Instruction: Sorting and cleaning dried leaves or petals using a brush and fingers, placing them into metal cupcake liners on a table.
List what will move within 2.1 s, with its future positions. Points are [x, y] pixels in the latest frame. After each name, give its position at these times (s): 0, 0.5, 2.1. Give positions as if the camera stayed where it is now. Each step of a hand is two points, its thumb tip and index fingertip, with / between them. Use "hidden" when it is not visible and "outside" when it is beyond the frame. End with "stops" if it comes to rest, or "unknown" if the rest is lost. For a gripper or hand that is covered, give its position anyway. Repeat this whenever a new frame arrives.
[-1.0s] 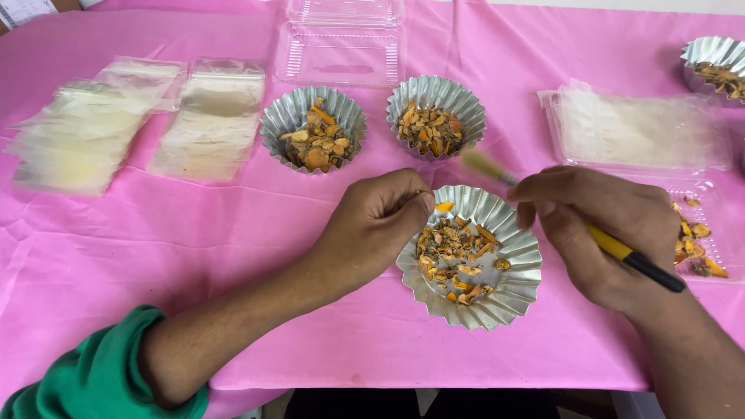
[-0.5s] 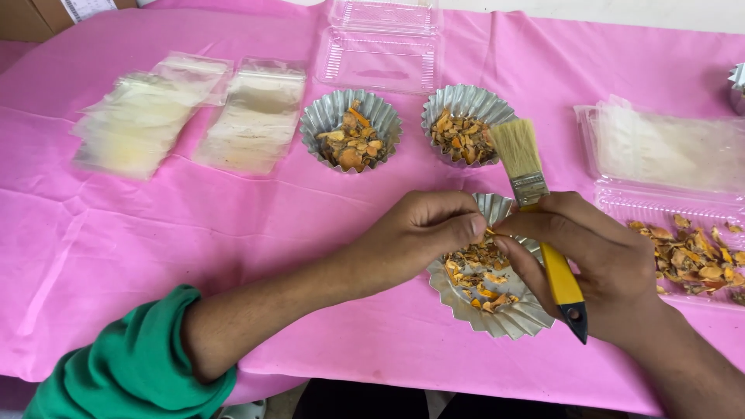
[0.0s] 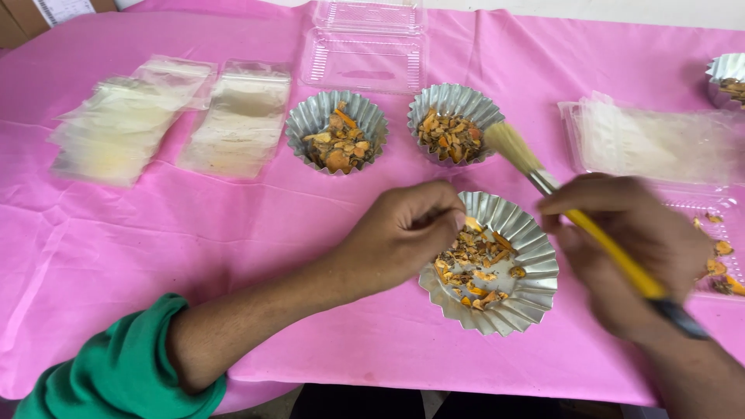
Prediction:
yellow-handled paintbrush: [588, 227] [600, 252] outside
small orange dried petal: [470, 222] [460, 203] hidden
left hand: [462, 220]/[451, 238] [448, 196]/[442, 215] [447, 231]/[455, 214]
right hand: [557, 230]/[545, 210] [578, 259]/[553, 225] outside/[676, 135]

